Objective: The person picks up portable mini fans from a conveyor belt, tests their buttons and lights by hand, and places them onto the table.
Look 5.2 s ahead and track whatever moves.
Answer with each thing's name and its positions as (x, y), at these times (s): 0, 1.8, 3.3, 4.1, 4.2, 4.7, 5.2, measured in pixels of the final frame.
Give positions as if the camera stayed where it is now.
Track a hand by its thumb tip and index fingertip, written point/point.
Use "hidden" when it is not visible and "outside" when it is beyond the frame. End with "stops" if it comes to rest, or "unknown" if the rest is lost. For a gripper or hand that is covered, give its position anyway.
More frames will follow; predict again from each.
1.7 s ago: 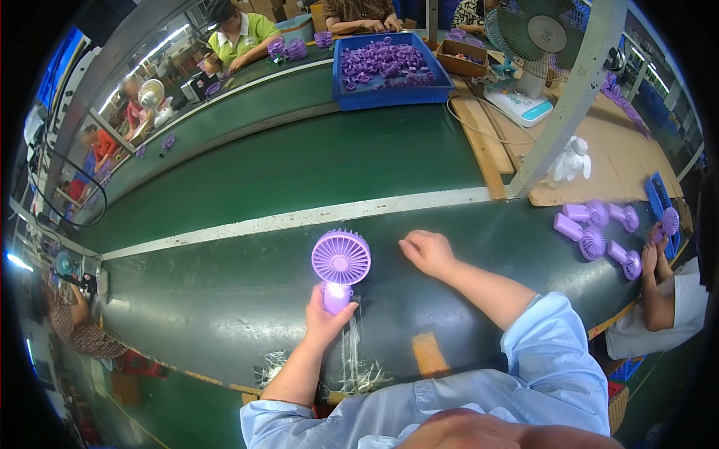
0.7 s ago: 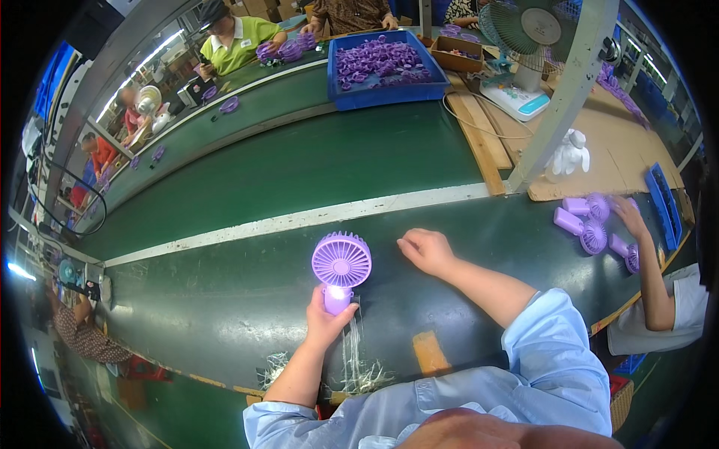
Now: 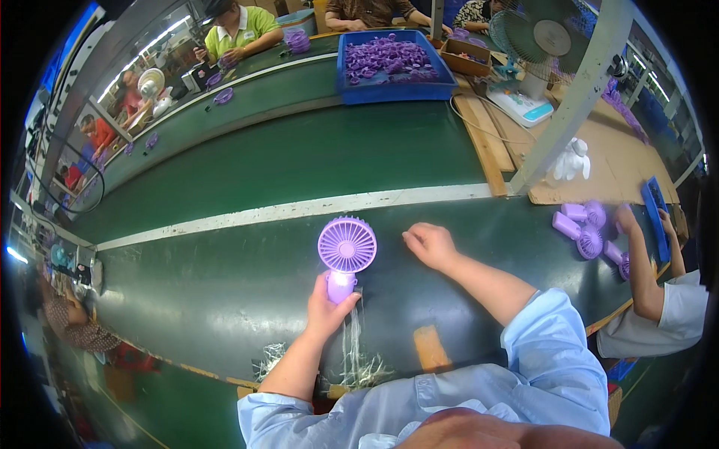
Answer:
purple handheld mini fan: (345, 258) (387, 291) (372, 295) (370, 293) (372, 290) (381, 308) (557, 268)
left hand: (357, 295)/(336, 272) (367, 284)/(380, 266) (360, 271)/(368, 255) (348, 272)/(390, 264) (331, 277)/(371, 263) (345, 270)/(371, 260) (369, 279)/(390, 269)
right hand: (407, 236)/(413, 239) (405, 306)/(397, 301) (401, 324)/(385, 302) (386, 346)/(387, 302) (388, 337)/(392, 302) (388, 330)/(386, 312) (522, 269)/(525, 257)

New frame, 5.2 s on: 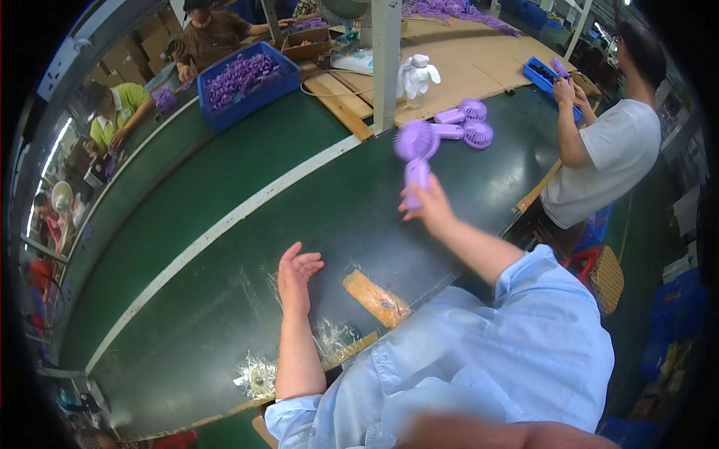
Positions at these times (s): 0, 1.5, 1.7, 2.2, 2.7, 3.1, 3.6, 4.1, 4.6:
purple handheld mini fan: (417, 157) (461, 106) stops
left hand: (281, 259)/(299, 245) (306, 250)/(311, 242) stops
right hand: (412, 184)/(412, 175) (332, 241)/(335, 239) (326, 241)/(330, 238) stops

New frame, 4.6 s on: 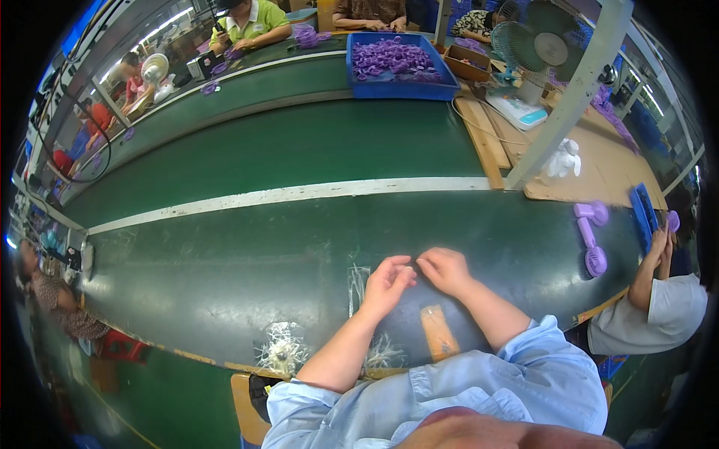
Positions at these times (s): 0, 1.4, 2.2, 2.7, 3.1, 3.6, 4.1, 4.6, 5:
left hand: (410, 271)/(409, 259) (410, 273)/(409, 260) (421, 268)/(418, 260) (395, 270)/(394, 259) (384, 266)/(385, 259) (384, 268)/(384, 259) (385, 268)/(387, 261) (387, 267)/(389, 259) (395, 273)/(395, 263)
right hand: (422, 262)/(425, 262) (422, 262)/(425, 262) (429, 255)/(428, 257) (407, 261)/(407, 259) (409, 261)/(413, 261) unknown

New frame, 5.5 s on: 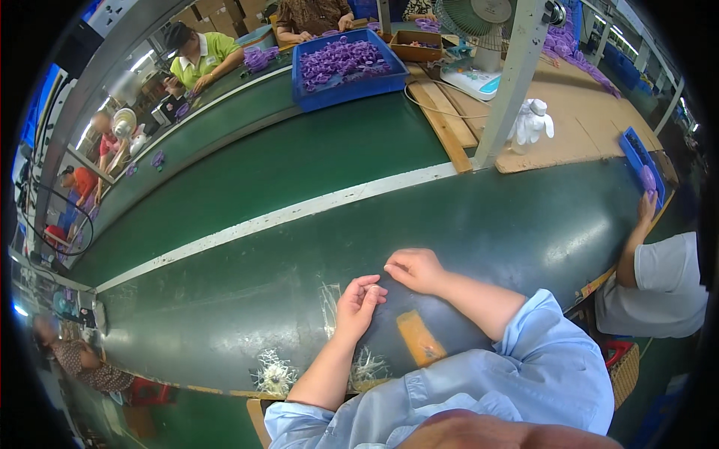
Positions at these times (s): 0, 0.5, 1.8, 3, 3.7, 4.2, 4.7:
right hand: (389, 269)/(395, 268) (386, 268)/(391, 268) (386, 270)/(393, 269) (389, 268)/(393, 267) (421, 245)/(421, 250) stops

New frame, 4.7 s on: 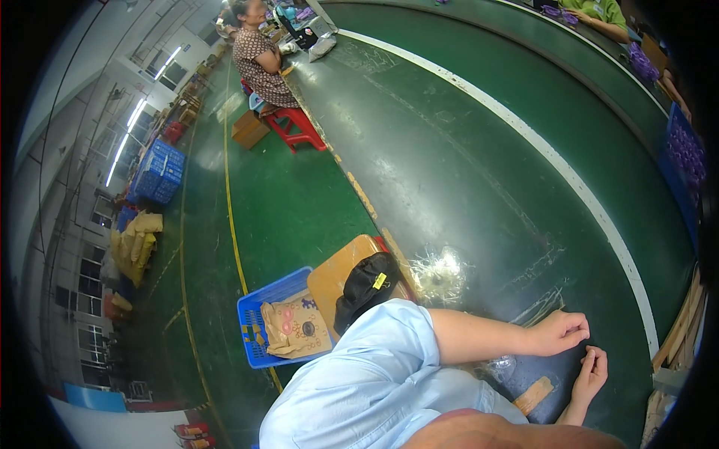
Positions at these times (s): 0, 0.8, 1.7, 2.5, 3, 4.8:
left hand: (583, 336)/(581, 335) (583, 336)/(580, 336) (575, 331)/(577, 331) (566, 290)/(563, 295) (568, 281)/(570, 280) (433, 222)/(429, 216)
right hand: (592, 351)/(587, 351) (591, 352)/(587, 352) (587, 346)/(585, 344) (578, 326)/(577, 329) (589, 325)/(586, 325) (579, 310)/(581, 293)

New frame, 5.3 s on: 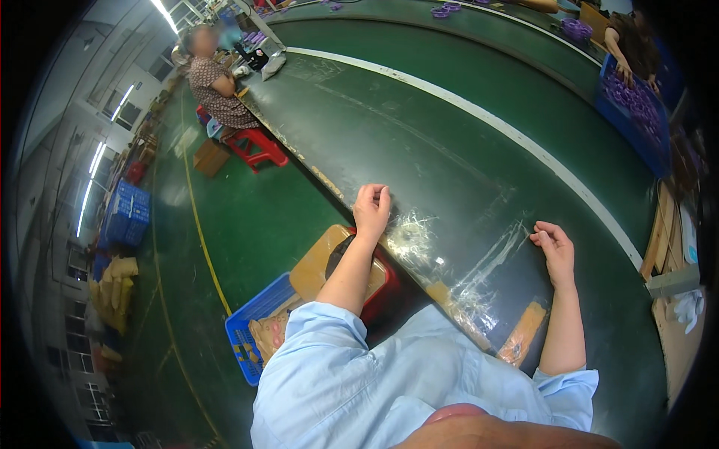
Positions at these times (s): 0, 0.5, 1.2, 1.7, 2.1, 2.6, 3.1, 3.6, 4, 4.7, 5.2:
left hand: (386, 190)/(384, 190) (387, 189)/(384, 190) (380, 190)/(376, 189) (367, 180)/(359, 176) (493, 168)/(496, 165) (501, 187)/(501, 178) (530, 221)/(529, 208) (547, 219)/(547, 214) (370, 166)/(353, 157) (360, 160)/(340, 160) unknown
right hand: (541, 233)/(539, 224) (541, 233)/(538, 224) (535, 231)/(533, 222) (518, 217)/(516, 221) (516, 213)/(513, 216) (513, 209)/(512, 214) (518, 219)/(517, 227) (551, 237)/(547, 239) (554, 230)/(549, 235) (552, 233)/(547, 239) (549, 234)/(544, 240)

